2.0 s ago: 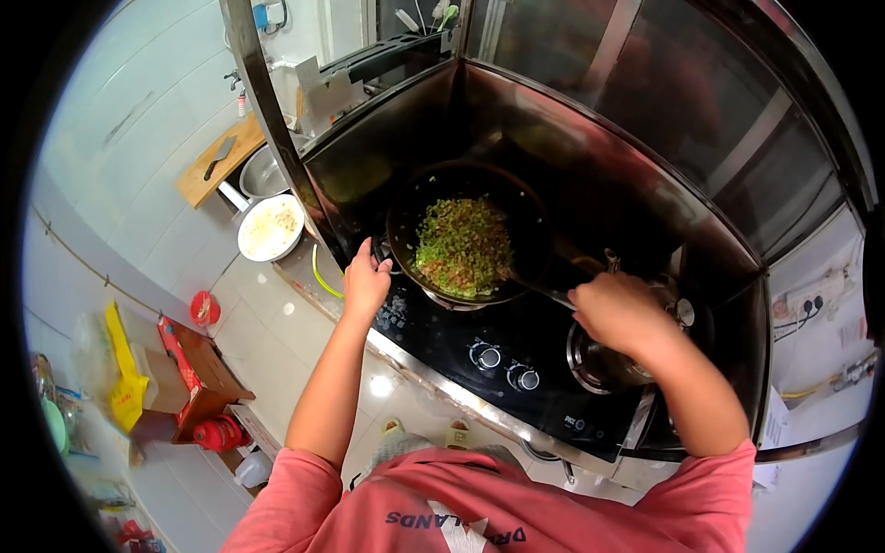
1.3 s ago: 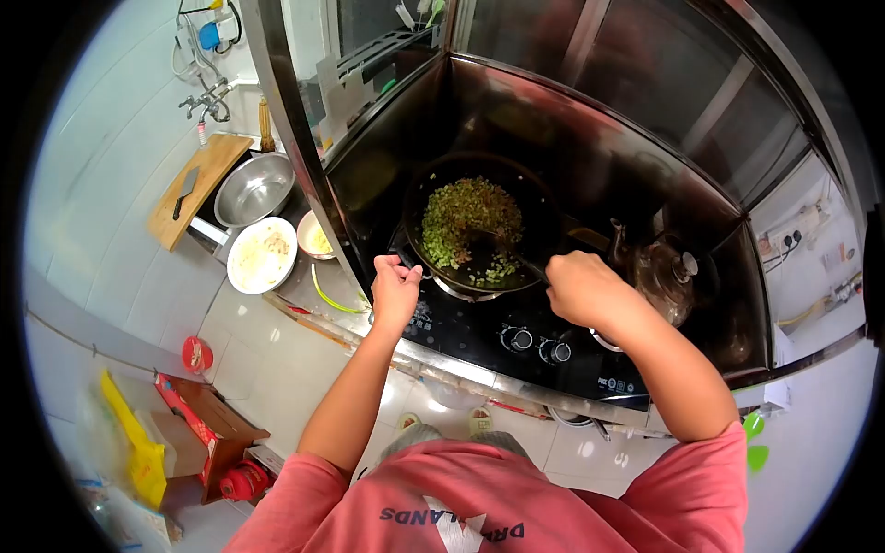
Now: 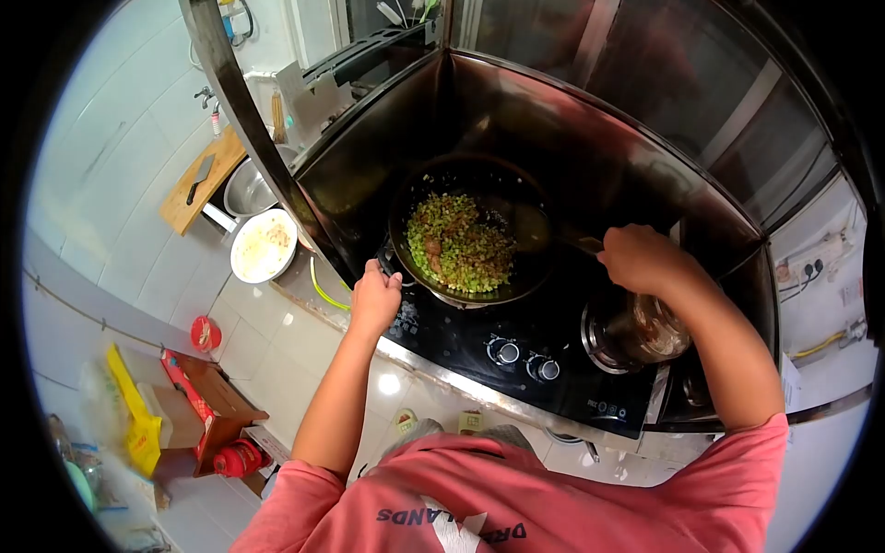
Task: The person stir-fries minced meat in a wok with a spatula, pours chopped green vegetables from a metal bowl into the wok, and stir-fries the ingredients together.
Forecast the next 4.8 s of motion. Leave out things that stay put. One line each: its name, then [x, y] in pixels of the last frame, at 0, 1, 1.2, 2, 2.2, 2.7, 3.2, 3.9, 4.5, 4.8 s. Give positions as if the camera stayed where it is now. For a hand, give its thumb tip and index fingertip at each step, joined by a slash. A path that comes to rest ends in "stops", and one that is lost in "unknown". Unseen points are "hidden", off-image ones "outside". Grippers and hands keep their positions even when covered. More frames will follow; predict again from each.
metal spatula: [561, 238] [541, 278] [513, 261] [514, 269] [518, 241] [544, 281] [529, 237] [521, 202] [549, 264] [527, 258]
chopped green vegetables and minced meat: [459, 242] [454, 243] [451, 231] [452, 234] [452, 224] [458, 236] [461, 229] [462, 244] [465, 245] [462, 238]
right hand: [602, 261]/[613, 266] [578, 278]/[587, 294] [535, 270]/[539, 288] [534, 274]/[541, 294] [548, 263]/[558, 275] [581, 279]/[596, 294] [568, 261]/[582, 265] [569, 239]/[546, 213] [620, 293]/[607, 277] [587, 290]/[577, 278]

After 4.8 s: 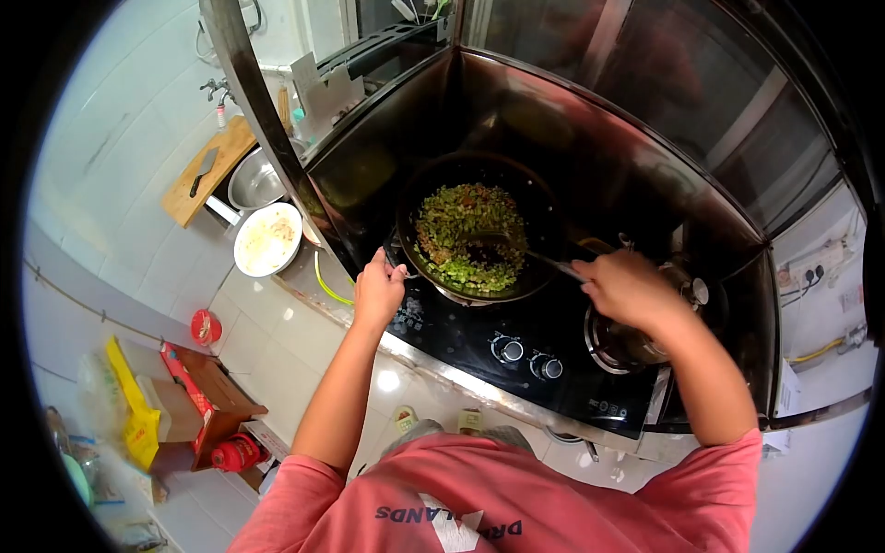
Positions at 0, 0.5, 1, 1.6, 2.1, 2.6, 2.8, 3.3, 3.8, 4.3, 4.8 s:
metal spatula: [536, 256] [513, 279] [551, 254] [529, 245] [528, 260] [561, 250] [545, 279] [533, 238] [522, 260] [568, 246] [523, 228]
left hand: [400, 266]/[387, 252] [399, 263]/[384, 247] [397, 262]/[383, 241] [397, 261]/[379, 237] [397, 261]/[379, 239] [397, 262]/[379, 238] [397, 262]/[378, 239] [398, 262]/[379, 239] [394, 259]/[379, 235] [392, 254]/[393, 246] [400, 265]/[397, 253]
right hand: [595, 289]/[585, 276] [559, 308]/[552, 289] [594, 288]/[601, 297] [562, 264]/[575, 267] [559, 272]/[568, 287] [598, 264]/[611, 264] [573, 280]/[586, 293] [587, 271]/[593, 267] [539, 270]/[548, 283] [607, 284]/[617, 283] [570, 257]/[572, 258]

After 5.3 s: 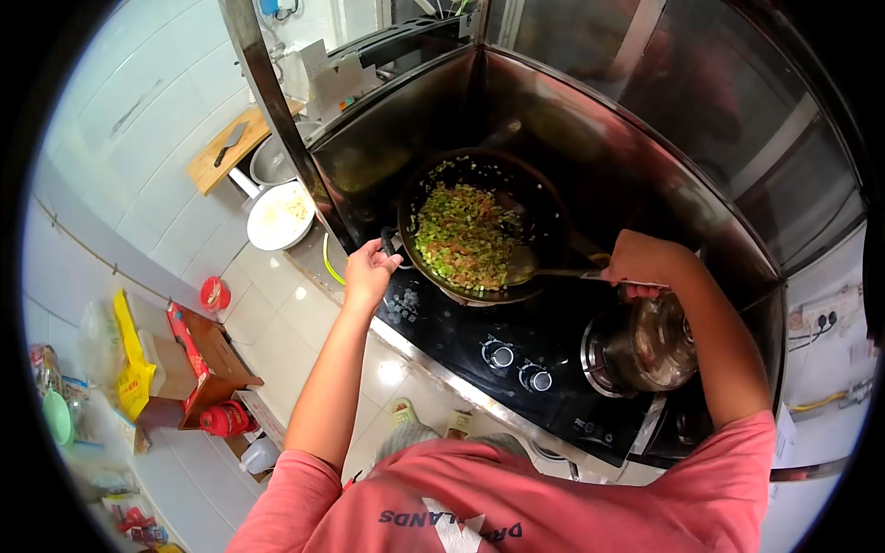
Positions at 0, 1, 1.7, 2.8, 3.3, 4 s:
metal spatula: [561, 272] [524, 252] [538, 280] [528, 220] [543, 241] [518, 299]
right hand: [615, 275]/[622, 282] [554, 268]/[566, 283] [570, 285]/[578, 297] [575, 265]/[550, 230] [601, 283]/[581, 252] [573, 357]/[567, 323]

